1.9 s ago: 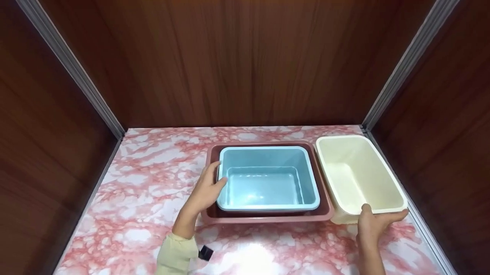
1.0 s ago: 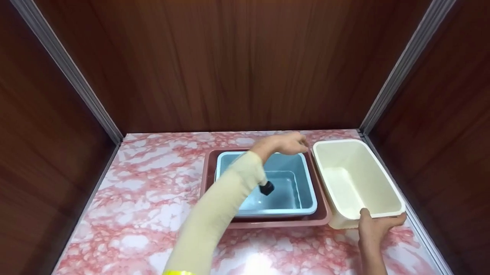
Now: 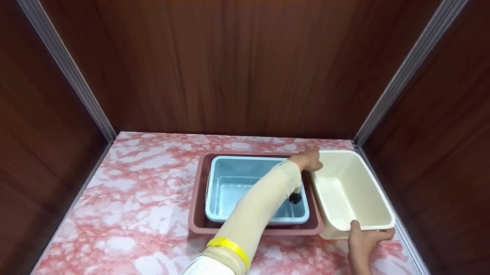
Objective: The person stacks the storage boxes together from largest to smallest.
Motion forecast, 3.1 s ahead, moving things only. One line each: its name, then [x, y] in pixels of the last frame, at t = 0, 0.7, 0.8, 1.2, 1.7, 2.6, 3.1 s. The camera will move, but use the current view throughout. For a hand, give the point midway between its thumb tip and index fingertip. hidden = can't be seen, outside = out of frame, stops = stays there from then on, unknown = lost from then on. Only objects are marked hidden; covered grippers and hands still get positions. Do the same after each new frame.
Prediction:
cream plastic storage box: [350, 192] [351, 192] [351, 191] [356, 186] [361, 172] [355, 148] [343, 140]
left hand: [323, 152] [328, 154] [329, 154] [334, 144] [328, 133] [309, 119] [295, 112]
right hand: [378, 221] [380, 222] [381, 222] [387, 217] [398, 203] [401, 168] [398, 155]

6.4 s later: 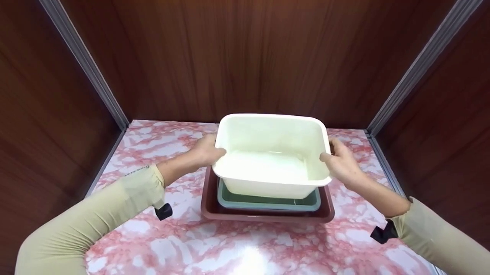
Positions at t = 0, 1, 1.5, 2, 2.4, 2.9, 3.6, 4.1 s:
cream plastic storage box: [272, 154] [270, 163] [269, 167] [268, 169] [268, 171] stops
left hand: [229, 146] [228, 156] [226, 159] [227, 160] [228, 160] [230, 161] [231, 163] [232, 165]
right hand: [325, 146] [320, 156] [320, 160] [318, 163] [317, 164] [316, 165] stops

